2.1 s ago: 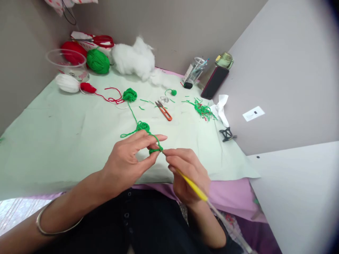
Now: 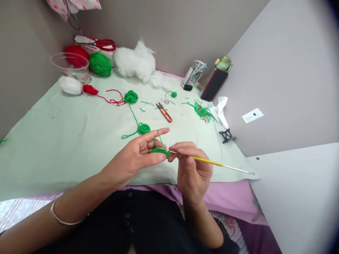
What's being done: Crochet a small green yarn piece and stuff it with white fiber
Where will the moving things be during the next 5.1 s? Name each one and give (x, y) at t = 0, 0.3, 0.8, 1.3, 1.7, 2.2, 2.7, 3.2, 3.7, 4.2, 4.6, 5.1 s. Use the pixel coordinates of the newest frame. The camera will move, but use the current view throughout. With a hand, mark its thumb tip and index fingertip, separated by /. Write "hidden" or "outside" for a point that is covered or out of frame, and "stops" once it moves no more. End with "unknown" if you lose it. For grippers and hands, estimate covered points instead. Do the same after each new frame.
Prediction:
yellow-handled crochet hook: (209, 162) (205, 147) (201, 160) (205, 147) (213, 165) (212, 157) (204, 194) (174, 192) (208, 158) (202, 159) (204, 167) (198, 151)
small green crochet piece: (161, 152) (158, 151) (167, 156) (165, 159) (162, 157) (164, 159) (161, 156) (160, 149) (160, 155) (164, 157) (158, 151) (162, 160)
left hand: (168, 154)/(170, 129) (164, 152)/(174, 134) (170, 154)/(171, 125) (169, 153)/(173, 132) (165, 156)/(171, 138) (165, 155)/(171, 145) (164, 153)/(168, 139) (167, 151)/(164, 129) (164, 152)/(168, 139) (167, 153)/(173, 135) (166, 145)/(169, 138) (174, 160)/(168, 147)
right hand: (186, 154)/(176, 153) (196, 145)/(187, 148) (179, 153)/(176, 151) (191, 146)/(183, 148) (186, 156)/(177, 153) (193, 155)/(185, 155) (176, 168)/(168, 163) (165, 162)/(155, 160) (189, 154)/(181, 152) (181, 152)/(174, 150) (183, 153)/(177, 148) (182, 135)/(175, 134)

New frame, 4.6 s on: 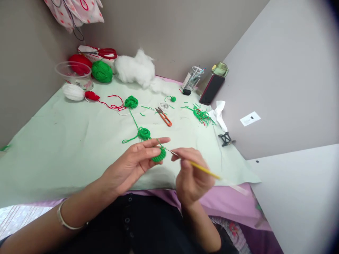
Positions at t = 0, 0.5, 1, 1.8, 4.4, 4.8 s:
yellow-handled crochet hook: (203, 170) (196, 154) (230, 93) (169, 107) stops
small green crochet piece: (158, 155) (162, 164) (143, 121) (150, 112) (140, 127) (140, 127)
small tuft of white fiber: (160, 87) (160, 87) (160, 87) (160, 87) hidden (167, 85)
left hand: (165, 149)/(168, 143) (173, 164)/(167, 151) (149, 112)/(144, 114) (158, 99)/(153, 103) (153, 52)/(152, 50) (172, 45)/(179, 62)
right hand: (182, 157)/(176, 152) (181, 140)/(174, 139) (221, 89)/(213, 91) (151, 106)/(152, 102) unknown

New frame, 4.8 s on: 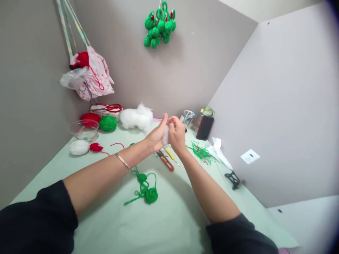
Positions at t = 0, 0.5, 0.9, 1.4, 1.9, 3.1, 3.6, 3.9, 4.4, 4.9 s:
small green crochet piece: (142, 179) (142, 179) (143, 168) (150, 162) (147, 159) (146, 165) (146, 163) (145, 166) (137, 180) (152, 160)
small tuft of white fiber: (166, 135) (124, 141) (128, 164) (136, 170) (135, 165) (138, 169) (137, 169) (137, 168) (135, 165) (138, 161)
left hand: (167, 112)/(174, 121) (137, 119)/(127, 138) (142, 162)/(142, 157) (146, 167)/(143, 167) (146, 165)/(142, 166) (150, 170)/(149, 165) (150, 166)/(144, 166) (147, 171)/(143, 169) (145, 157)/(146, 154) (143, 161)/(145, 153)
right hand: (170, 122)/(166, 125) (149, 169)/(145, 160) (149, 166)/(149, 171) (155, 158)/(155, 161) (149, 170)/(149, 163) (150, 168)/(151, 170) (148, 166)/(148, 172) (147, 169)/(147, 174) (141, 179)/(149, 185) (155, 161)/(159, 169)

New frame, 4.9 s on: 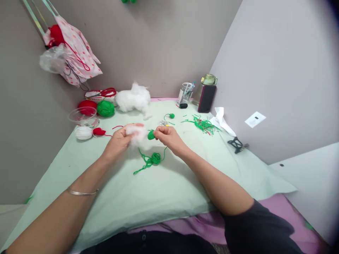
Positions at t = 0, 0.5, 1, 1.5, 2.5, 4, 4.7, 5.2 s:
small green crochet piece: (151, 135) (149, 134) (148, 135) (147, 137) (151, 132) (142, 137) (145, 137) (142, 140)
small tuft of white fiber: (137, 135) (142, 141) (142, 142) (141, 143) (145, 144) (143, 150) (145, 152) (140, 155)
left hand: (141, 133)/(143, 127) (148, 140)/(144, 136) (145, 141)/(143, 140) (144, 141)/(144, 137) (144, 131)/(146, 138) (143, 137)/(137, 136) (146, 138)/(141, 136) (144, 140)/(137, 138)
right hand: (153, 133)/(158, 140) (149, 137)/(150, 142) (150, 140)/(149, 145) (149, 140)/(147, 145) (150, 137)/(154, 140) (145, 139)/(149, 143) (147, 139)/(152, 146) (144, 146)/(148, 150)

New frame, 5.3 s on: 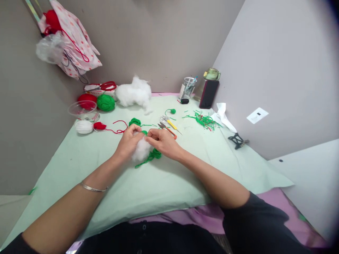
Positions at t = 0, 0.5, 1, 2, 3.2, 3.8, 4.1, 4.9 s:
small tuft of white fiber: (141, 149) (149, 144) (145, 147) (143, 147) (148, 145) (148, 145) (143, 147) (144, 150)
right hand: (146, 138)/(151, 143) (150, 134)/(155, 139) (151, 138)/(154, 142) (147, 139)/(148, 144) (151, 135)/(154, 139) (152, 135)/(157, 138) (147, 138)/(150, 142) (146, 139)/(150, 144)

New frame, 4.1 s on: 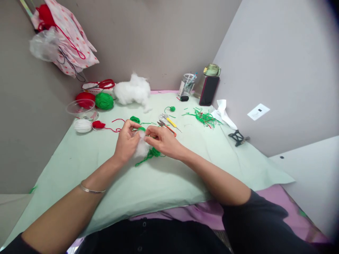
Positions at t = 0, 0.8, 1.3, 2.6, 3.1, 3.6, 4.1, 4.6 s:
small tuft of white fiber: (142, 145) (143, 148) (141, 147) (138, 149) (149, 143) (145, 146) (140, 150) (143, 147)
right hand: (146, 136)/(149, 140) (145, 137)/(149, 142) (145, 128)/(151, 133) (148, 138)/(152, 142) (153, 132)/(157, 137) (148, 133)/(155, 139) (146, 140)/(152, 142) (148, 136)/(152, 141)

